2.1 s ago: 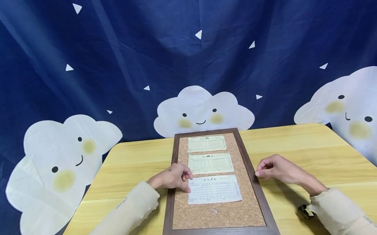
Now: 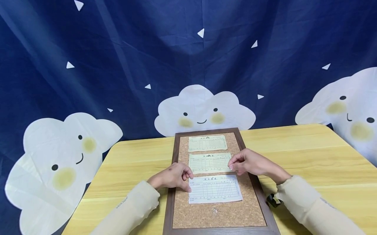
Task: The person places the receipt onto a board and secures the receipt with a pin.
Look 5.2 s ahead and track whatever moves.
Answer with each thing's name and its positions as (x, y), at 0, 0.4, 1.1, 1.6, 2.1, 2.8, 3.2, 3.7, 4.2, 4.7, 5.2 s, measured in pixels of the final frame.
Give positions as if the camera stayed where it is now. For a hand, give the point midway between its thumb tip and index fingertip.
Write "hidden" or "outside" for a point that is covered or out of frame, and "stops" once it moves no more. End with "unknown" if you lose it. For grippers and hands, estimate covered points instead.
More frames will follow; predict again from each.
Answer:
small push pin: (230, 166) (226, 168) (217, 170) (214, 171) (211, 173) (211, 176) stops
right hand: (230, 169) (225, 169) (217, 173) (213, 173) (212, 174) (211, 176) stops

